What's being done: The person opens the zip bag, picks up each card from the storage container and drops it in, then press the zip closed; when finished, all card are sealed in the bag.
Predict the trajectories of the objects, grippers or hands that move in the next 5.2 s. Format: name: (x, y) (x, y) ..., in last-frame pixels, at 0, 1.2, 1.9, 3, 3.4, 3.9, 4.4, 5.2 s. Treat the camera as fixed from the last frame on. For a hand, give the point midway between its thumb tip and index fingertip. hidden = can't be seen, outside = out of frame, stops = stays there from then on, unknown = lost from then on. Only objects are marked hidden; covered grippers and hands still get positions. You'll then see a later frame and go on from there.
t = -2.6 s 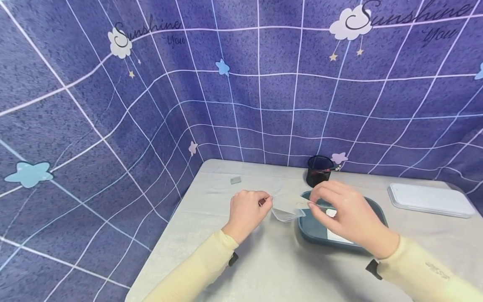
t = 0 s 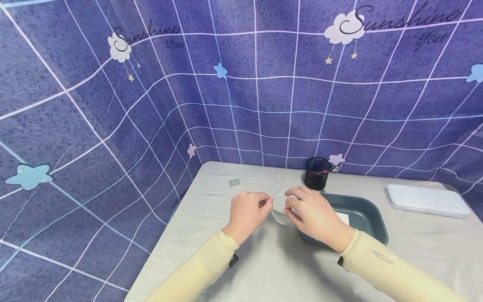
white paper card: (343, 219) (343, 219) (336, 226) (337, 224) (337, 223) (322, 208) hidden (285, 200)
right hand: (283, 210) (326, 204) (333, 222) (338, 214) (338, 220) (330, 209) (314, 204) (294, 213)

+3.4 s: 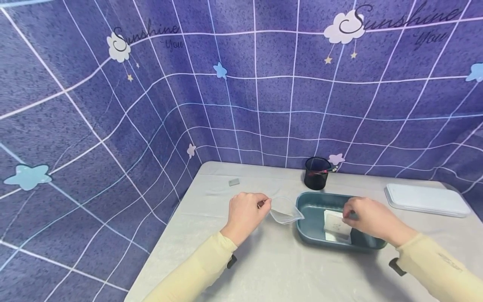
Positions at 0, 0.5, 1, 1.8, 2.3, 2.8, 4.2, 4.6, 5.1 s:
white paper card: (337, 223) (322, 209) (305, 199) (285, 203) (281, 202) (279, 202) (281, 207) hidden hidden
right hand: (338, 220) (330, 209) (313, 204) (294, 213) (284, 209) (282, 210) (286, 214) (303, 203) (327, 202)

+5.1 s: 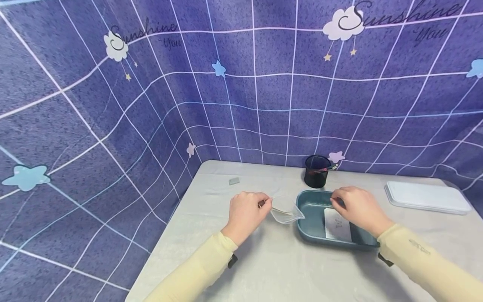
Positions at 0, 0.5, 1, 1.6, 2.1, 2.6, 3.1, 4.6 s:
white paper card: (337, 226) (337, 226) (338, 220) (341, 219) (344, 222) hidden (308, 197) (285, 199)
right hand: (327, 201) (334, 212) (333, 221) (336, 212) (335, 217) (328, 213) (316, 200) (282, 209)

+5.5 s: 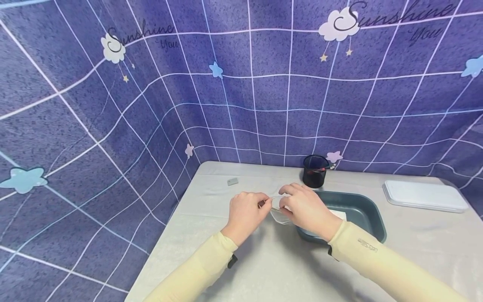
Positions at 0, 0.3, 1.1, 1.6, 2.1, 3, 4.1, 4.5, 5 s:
white paper card: (339, 216) (339, 216) (339, 216) (339, 216) (339, 216) (335, 220) (327, 221) (326, 210) (320, 196)
right hand: (278, 209) (279, 209) (318, 200) (331, 209) (333, 218) (334, 216) (325, 217) (325, 207) (318, 201)

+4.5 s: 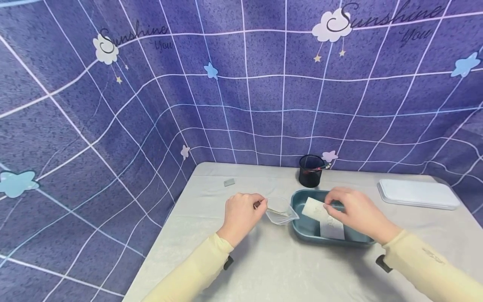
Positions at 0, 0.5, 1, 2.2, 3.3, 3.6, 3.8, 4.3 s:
white paper card: (315, 210) (304, 199) (290, 207) (277, 204) (275, 207) hidden hidden hidden
right hand: (321, 207) (313, 201) (300, 211) (276, 212) (280, 208) (296, 202) (308, 198) (325, 203)

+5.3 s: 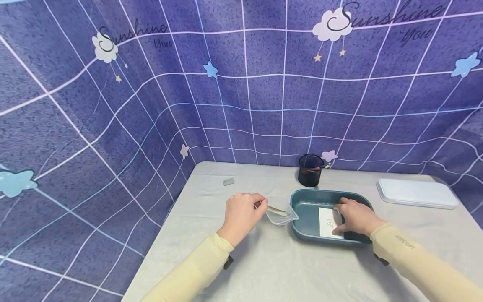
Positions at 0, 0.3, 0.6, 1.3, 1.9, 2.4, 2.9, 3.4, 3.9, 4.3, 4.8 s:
white paper card: (330, 223) (329, 224) (329, 225) (331, 223) (323, 230) (315, 205) (295, 205) (286, 208) (281, 205) (278, 203) (275, 205)
right hand: (328, 222) (329, 222) (329, 221) (331, 207) (328, 211) (320, 200) (304, 206) (292, 213) (279, 211) (276, 213) (275, 211)

